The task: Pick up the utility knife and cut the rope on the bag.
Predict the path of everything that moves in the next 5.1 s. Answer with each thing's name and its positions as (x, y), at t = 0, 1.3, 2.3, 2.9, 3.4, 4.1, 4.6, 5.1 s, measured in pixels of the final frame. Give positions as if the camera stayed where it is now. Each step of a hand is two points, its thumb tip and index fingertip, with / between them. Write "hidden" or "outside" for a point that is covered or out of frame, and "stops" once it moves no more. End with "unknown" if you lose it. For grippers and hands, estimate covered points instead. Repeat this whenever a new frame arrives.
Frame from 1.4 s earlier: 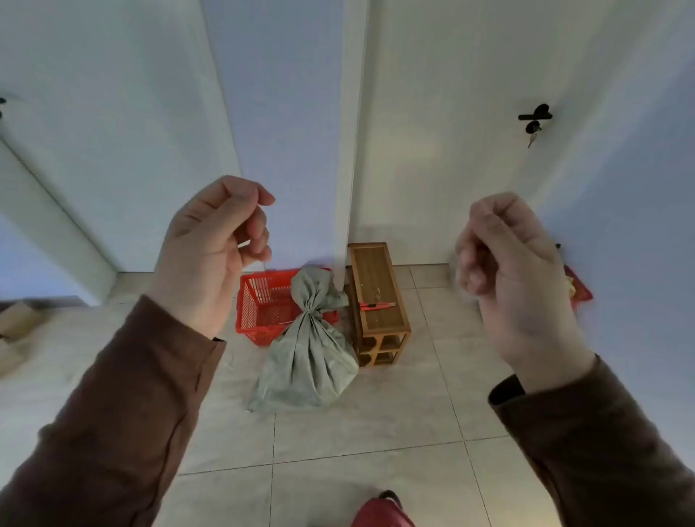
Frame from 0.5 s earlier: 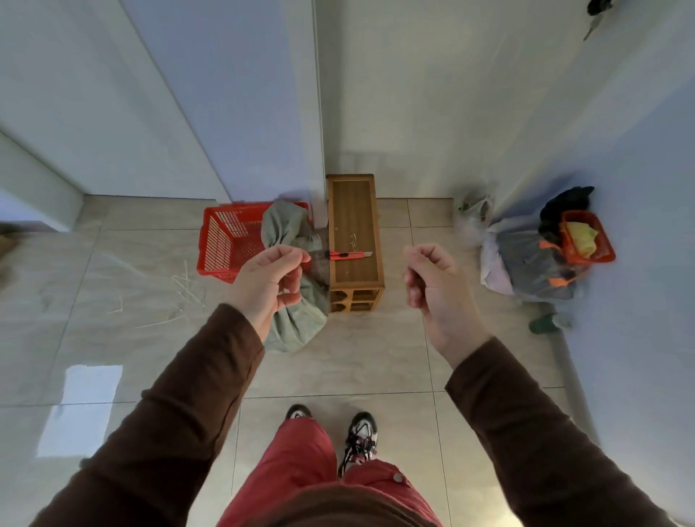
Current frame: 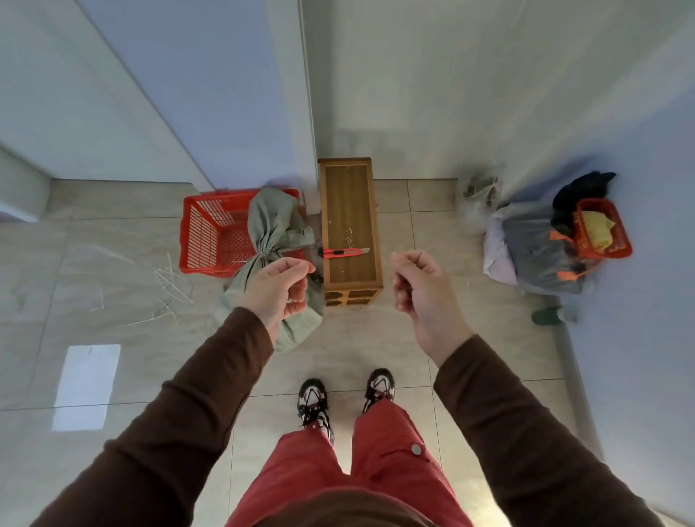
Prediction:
red utility knife: (344, 252) (343, 248) (320, 250) (290, 268) (278, 269) (251, 283) (254, 282) (257, 271)
gray-green woven bag: (271, 266) (271, 266) (271, 266) (271, 266) (271, 266) (259, 261) (259, 275) (263, 298)
left hand: (306, 266)/(314, 272) (326, 241)/(329, 235) (309, 252)/(314, 242) (237, 279)/(242, 276) (239, 270)/(238, 261) (233, 285)/(228, 278) (240, 292)/(230, 271) (229, 285)/(218, 274)
right hand: (391, 257)/(396, 267) (351, 247)/(350, 251) (317, 242)/(313, 245) (275, 261)/(275, 265) (265, 259)/(263, 263) (238, 276)/(234, 279) (232, 273)/(230, 275) (240, 270)/(239, 274)

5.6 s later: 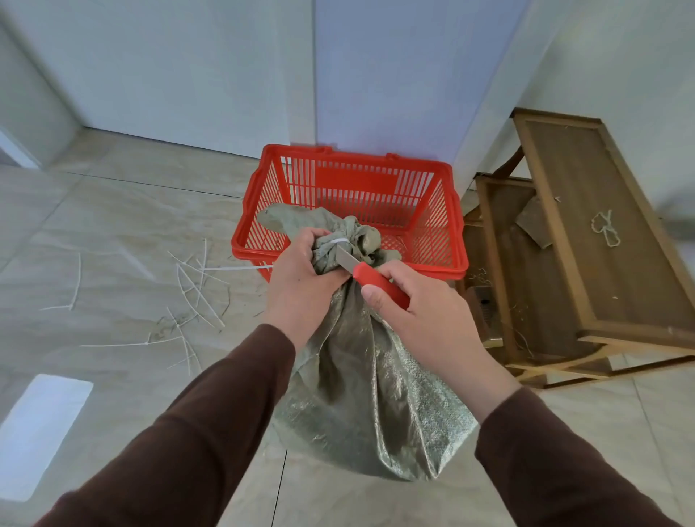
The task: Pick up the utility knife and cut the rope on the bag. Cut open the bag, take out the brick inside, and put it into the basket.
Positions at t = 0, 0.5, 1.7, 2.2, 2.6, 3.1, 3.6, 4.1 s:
red utility knife: (382, 286) (388, 277) (400, 277) (429, 285) (416, 286) (424, 272) (410, 267) (464, 257)
gray-green woven bag: (362, 342) (364, 341) (366, 348) (362, 356) (359, 351) (349, 351) (350, 336) (362, 272)
white zip tie: (338, 241) (338, 241) (338, 241) (338, 241) (370, 238) (122, 255) hidden hidden
left hand: (352, 266)/(337, 241) (368, 267)/(350, 241) (364, 266)/(362, 268) (358, 268)/(354, 256) (347, 252)/(372, 231) (195, 241)/(216, 244) (327, 201)/(345, 217) (356, 249)/(357, 226)
right hand: (368, 284)/(377, 289) (377, 271)/(388, 284) (376, 280)/(386, 296) (399, 251)/(406, 260) (370, 263)/(377, 251) (388, 244)/(393, 238) (371, 251)/(379, 232) (472, 185)/(452, 211)

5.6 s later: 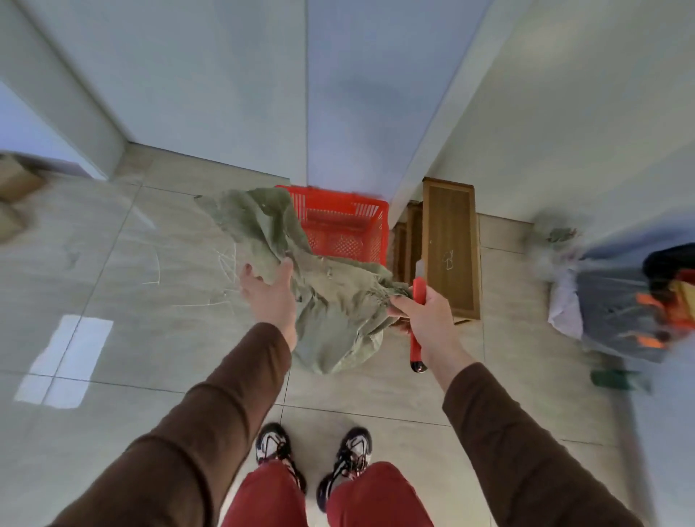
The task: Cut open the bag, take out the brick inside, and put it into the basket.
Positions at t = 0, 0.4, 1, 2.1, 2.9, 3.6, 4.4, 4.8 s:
red utility knife: (419, 316) (413, 358) (422, 319) (423, 294) (413, 335) (404, 323) (417, 337) (422, 310)
gray-green woven bag: (320, 288) (299, 294) (337, 308) (331, 310) (325, 327) (330, 336) (334, 341) (336, 321)
left hand: (294, 259)/(258, 265) (376, 304)/(368, 307) (359, 353)/(361, 350) (357, 344)/(366, 335) (370, 332)/(362, 327) (378, 331)/(377, 335) (378, 344)/(379, 336) (368, 306)/(374, 299)
right hand: (392, 294)/(397, 292) (376, 336)/(377, 329) (390, 304)/(396, 301) (393, 285)/(399, 287) (427, 328)/(419, 339) (410, 323)/(404, 327) (413, 335)/(403, 338) (418, 310)/(407, 307)

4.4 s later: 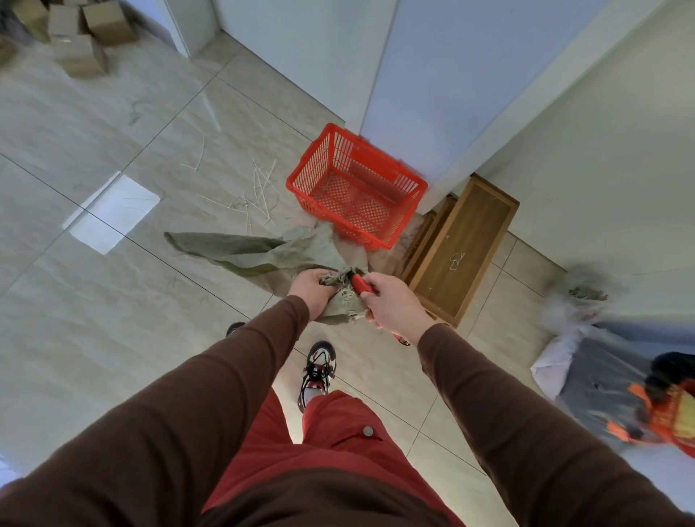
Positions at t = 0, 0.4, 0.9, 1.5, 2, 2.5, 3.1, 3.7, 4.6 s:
red utility knife: (369, 294) (383, 271) (390, 240) (406, 248) (404, 239) (385, 296) (380, 279) (394, 226) (425, 267)
gray-green woven bag: (299, 266) (306, 249) (308, 253) (324, 251) (324, 269) (319, 268) (312, 260) (329, 258) (351, 264)
left hand: (336, 287)/(340, 282) (341, 249)/(350, 246) (318, 265)/(340, 256) (324, 265)/(333, 241) (330, 274)/(340, 277) (334, 276)/(338, 272) (341, 266)/(340, 276) (351, 268)/(353, 277) (349, 255)/(353, 266)
right hand: (366, 291)/(358, 290) (378, 268)/(371, 263) (356, 234)/(370, 228) (384, 237)/(385, 245) (390, 238)/(399, 234) (393, 291)/(388, 304) (384, 275)/(380, 284) (373, 237)/(390, 201) (398, 248)/(403, 256)

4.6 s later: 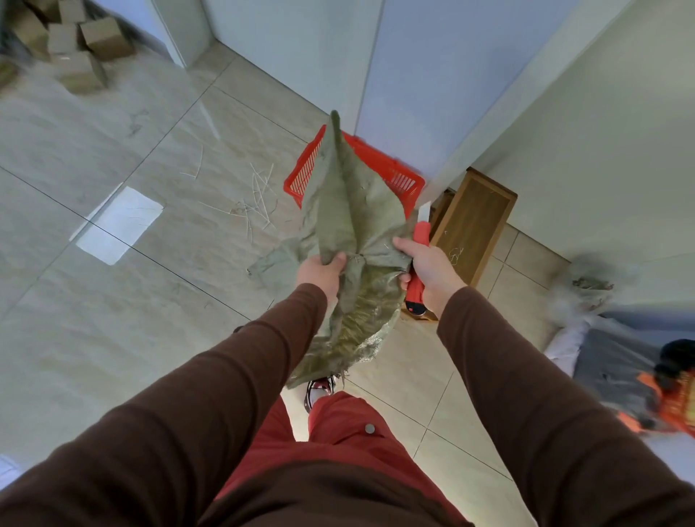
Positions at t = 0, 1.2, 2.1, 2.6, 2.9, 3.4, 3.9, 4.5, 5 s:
red utility knife: (419, 261) (378, 260) (367, 289) (377, 295) (378, 291) (388, 271) (404, 271) (431, 232) (353, 234)
gray-green woven bag: (345, 261) (345, 270) (348, 272) (365, 282) (360, 276) (351, 282) (344, 279) (333, 293) (316, 316)
left hand: (343, 253)/(348, 263) (336, 261)/(342, 261) (337, 268)/(335, 260) (350, 273)/(354, 273) (344, 259)/(349, 257) (333, 246)/(332, 247) (307, 254)/(315, 253) (303, 239)/(297, 258) (331, 258)/(297, 226)
right hand: (391, 244)/(397, 251) (365, 255)/(373, 264) (354, 277)/(357, 289) (361, 278)/(359, 291) (367, 264)/(365, 281) (351, 236)/(389, 250) (371, 266)/(409, 256) (403, 233)/(417, 224) (329, 227)/(330, 233)

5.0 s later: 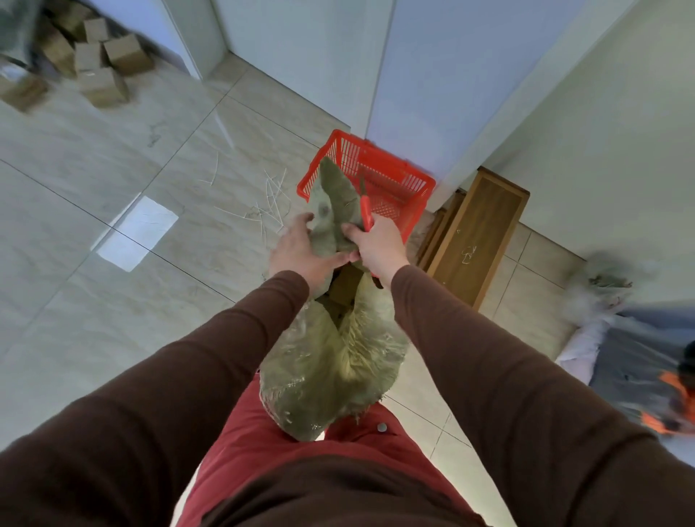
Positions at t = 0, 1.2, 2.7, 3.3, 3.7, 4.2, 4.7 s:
red utility knife: (369, 230) (373, 296) (389, 284) (386, 270) (387, 275) (402, 252) (376, 269)
gray-green woven bag: (335, 310) (358, 307) (365, 304) (364, 308) (370, 310) (367, 314) (343, 304)
left hand: (349, 254)/(315, 224) (341, 224)/(346, 237) (364, 236)/(363, 240) (363, 229)/(361, 248) (360, 241)/(367, 235) (340, 248)/(337, 252) (341, 226)/(346, 233)
right hand: (346, 224)/(347, 230) (364, 274)/(363, 287) (377, 268)/(376, 276) (377, 262)/(375, 267) (371, 251)/(368, 263) (397, 230)/(390, 241) (331, 253)/(359, 248)

